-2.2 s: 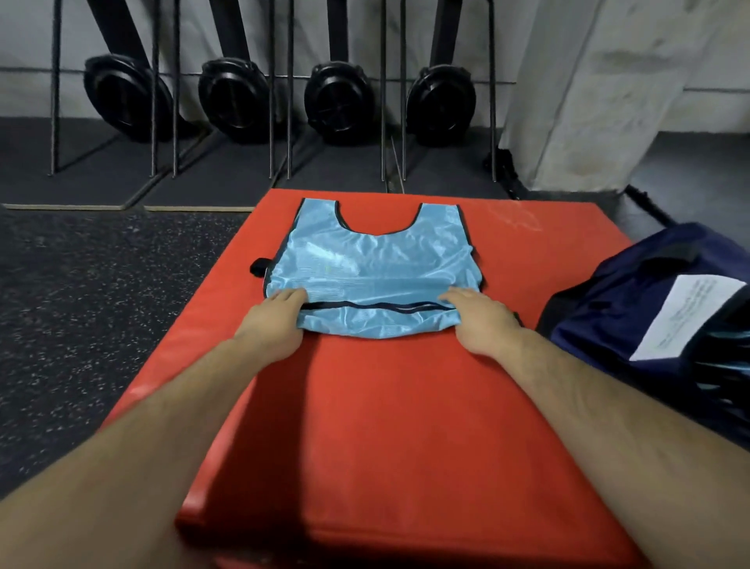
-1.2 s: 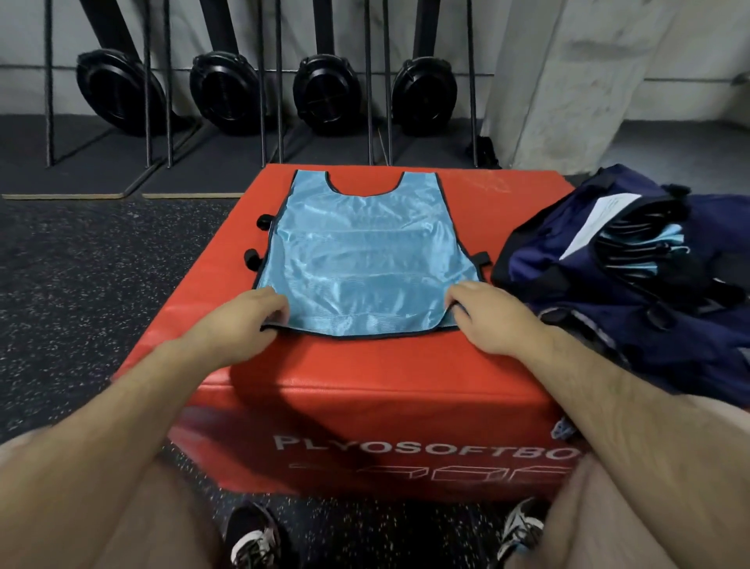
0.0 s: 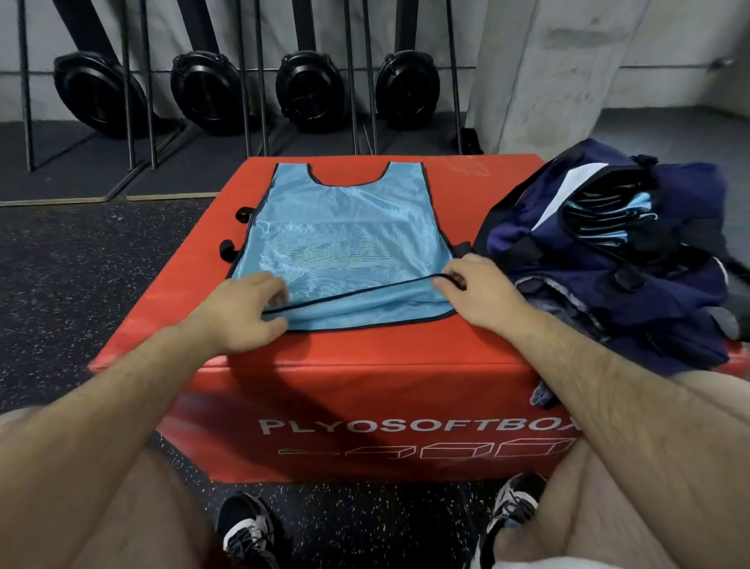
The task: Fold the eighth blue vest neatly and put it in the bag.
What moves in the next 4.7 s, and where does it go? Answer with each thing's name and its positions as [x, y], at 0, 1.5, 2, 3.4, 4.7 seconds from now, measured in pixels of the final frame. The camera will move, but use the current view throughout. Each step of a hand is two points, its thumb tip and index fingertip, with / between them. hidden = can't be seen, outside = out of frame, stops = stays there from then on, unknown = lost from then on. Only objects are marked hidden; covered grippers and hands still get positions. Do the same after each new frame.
left hand: [282, 320]/[281, 307] [399, 286]/[390, 270] [298, 292]/[281, 272] [447, 211]/[419, 212] [443, 224]/[428, 216]
right hand: [434, 281]/[448, 288] [427, 311]/[427, 292] [369, 305]/[371, 274] [470, 243]/[469, 241] [458, 205]/[461, 189]

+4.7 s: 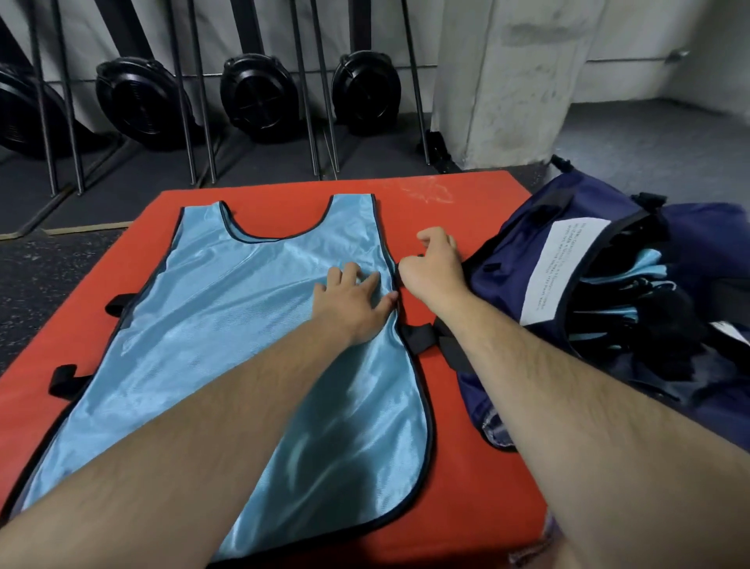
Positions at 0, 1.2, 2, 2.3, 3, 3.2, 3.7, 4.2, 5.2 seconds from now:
light blue vest with black trim: [252, 346] [249, 360] [242, 383] [205, 420] [207, 413] [211, 408] [211, 400] [142, 451] [236, 339]
left hand: [394, 288]/[376, 273] [399, 367]/[385, 328] [163, 427]/[157, 393] [155, 536]/[171, 478] [185, 524]/[180, 518] [202, 536]/[193, 488] [7, 545]/[23, 530] outside [60, 270]/[72, 270]
right hand: [412, 264]/[415, 240] [428, 324]/[464, 343] [361, 408]/[383, 358] [304, 504]/[325, 478] [278, 537]/[310, 493] [343, 495]/[325, 469] [440, 476]/[408, 461] [449, 423]/[419, 429] [361, 223]/[364, 241]

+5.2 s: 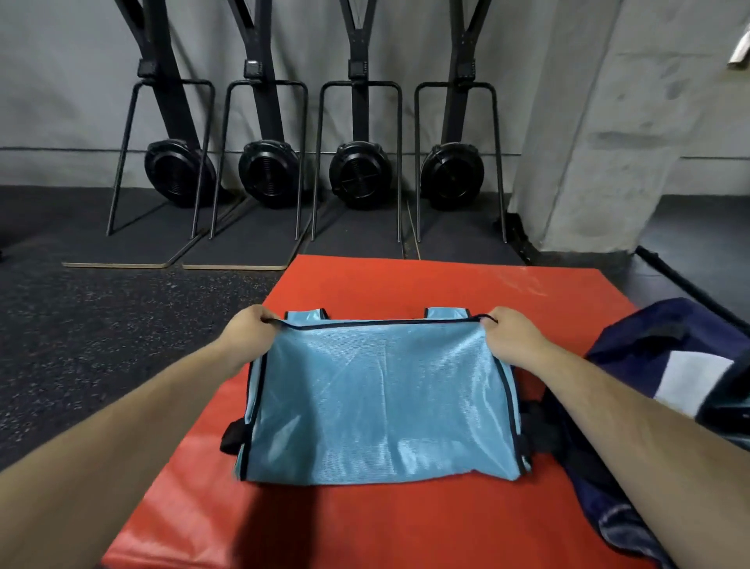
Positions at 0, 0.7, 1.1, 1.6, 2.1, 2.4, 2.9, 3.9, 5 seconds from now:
light blue vest with black trim: [382, 397] [379, 384] [377, 356] [378, 295] [381, 361] [383, 267] [391, 422] [392, 426] [390, 432]
left hand: [274, 324]/[280, 325] [313, 315]/[311, 306] [303, 278]/[300, 283] [241, 222]/[238, 218] [230, 223]/[229, 218] [236, 210]/[234, 202] [278, 455]/[282, 452] [303, 485]/[293, 483] [251, 397]/[259, 393]
right hand: [488, 318]/[491, 334] [443, 318]/[441, 301] [469, 290]/[466, 295] [529, 225]/[519, 225] [549, 229]/[534, 217] [545, 224]/[522, 218] [504, 457]/[502, 481] [490, 491]/[485, 483] [244, 474]/[270, 421]

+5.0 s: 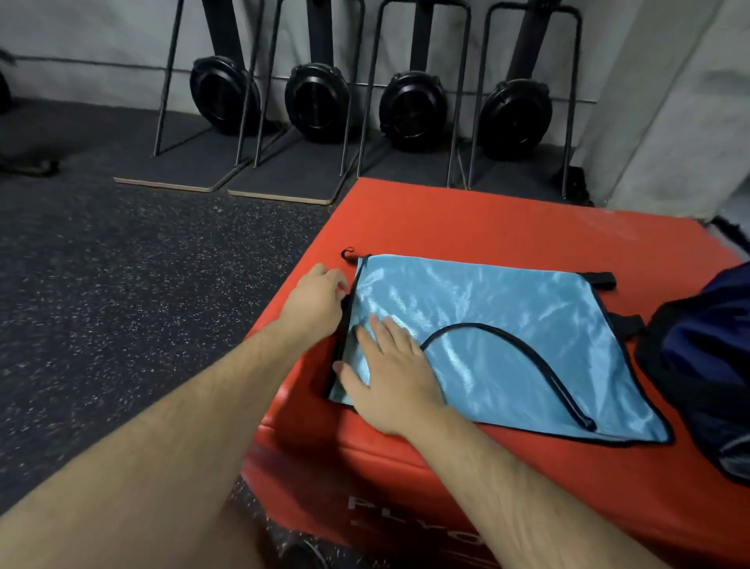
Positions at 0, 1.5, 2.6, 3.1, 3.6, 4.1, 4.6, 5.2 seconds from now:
light blue vest with black trim: [483, 343] [478, 341] [449, 349] [477, 360] [479, 358] [479, 354] [465, 353] [472, 348]
left hand: [334, 297]/[341, 295] [370, 250]/[365, 252] [403, 245]/[417, 240] [497, 267]/[501, 272] [502, 300]/[517, 277] [552, 331]/[528, 292] [467, 296]/[456, 286] [484, 354]/[473, 313]
right hand: [340, 361]/[359, 318] [353, 372]/[340, 355] [459, 368]/[435, 330] [547, 396]/[528, 372] [544, 408]/[531, 373] [529, 419]/[520, 369] [491, 324]/[479, 278] [505, 376]/[492, 330]

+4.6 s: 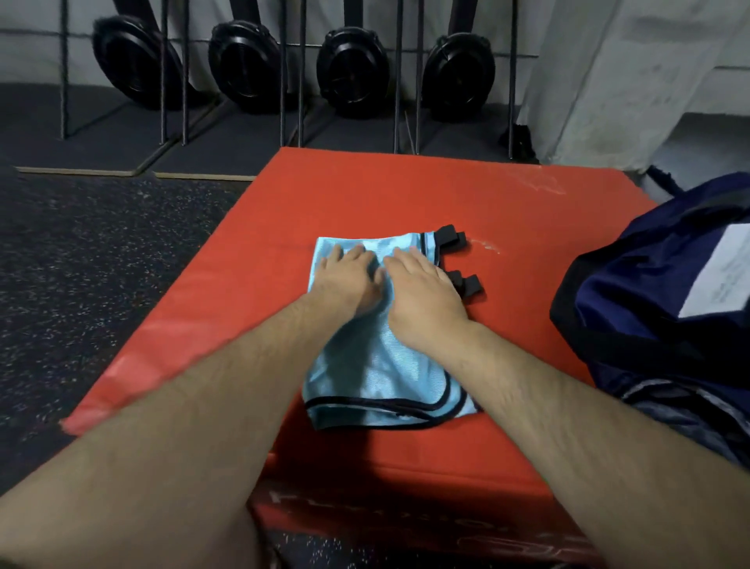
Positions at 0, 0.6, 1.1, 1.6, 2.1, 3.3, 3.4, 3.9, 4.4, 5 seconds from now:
light blue vest with black trim: [381, 328] [379, 324] [385, 330] [377, 333] [377, 340] [377, 352] [385, 367] [385, 332] [410, 323] [400, 323]
left hand: [381, 268]/[373, 257] [390, 329]/[382, 286] [374, 419]/[365, 379] [282, 411]/[313, 398] [290, 423]/[312, 414] [327, 436]/[327, 414] [322, 444]/[322, 423] [333, 281]/[323, 297] [392, 295]/[379, 295] [382, 301]/[381, 273]
right hand: [399, 296]/[387, 247] [410, 351]/[400, 302] [390, 403]/[396, 391] [435, 388]/[415, 381] [440, 419]/[431, 404] [450, 414]/[433, 391] [452, 421]/[440, 401] [446, 301]/[451, 272] [447, 285]/[446, 265] [423, 311]/[437, 279]

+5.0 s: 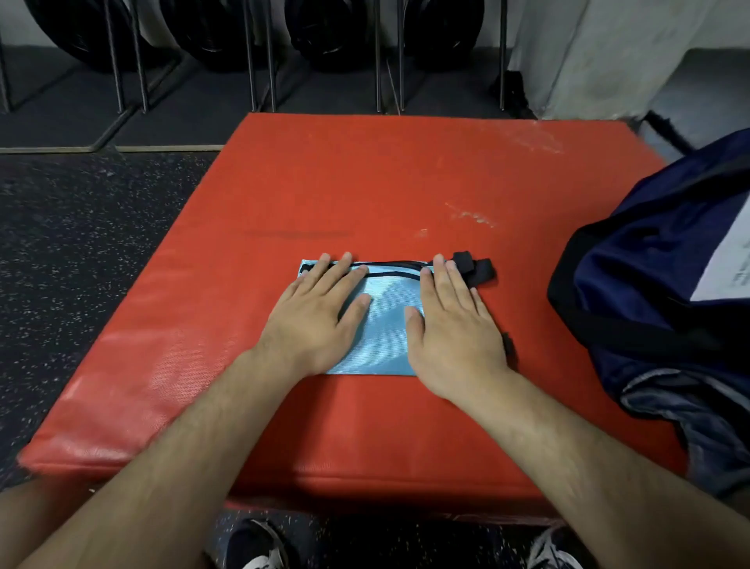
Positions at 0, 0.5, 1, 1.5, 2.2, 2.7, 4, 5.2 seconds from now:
light blue vest with black trim: [387, 317] [387, 318] [374, 311] [389, 322] [395, 349] [402, 357] [397, 362] [400, 371]
left hand: [366, 295]/[363, 261] [365, 295]/[370, 262] [319, 287]/[336, 265] [381, 357]/[364, 326] [356, 371]/[336, 364] [375, 316]/[348, 308] [395, 360]/[393, 304] [390, 385]/[390, 323]
right hand: [411, 304]/[425, 264] [408, 307]/[415, 267] [381, 365]/[369, 360] [446, 378]/[413, 349] [444, 347]/[472, 361] [439, 313]/[451, 334] [405, 362]/[404, 311] [394, 347]/[397, 315]

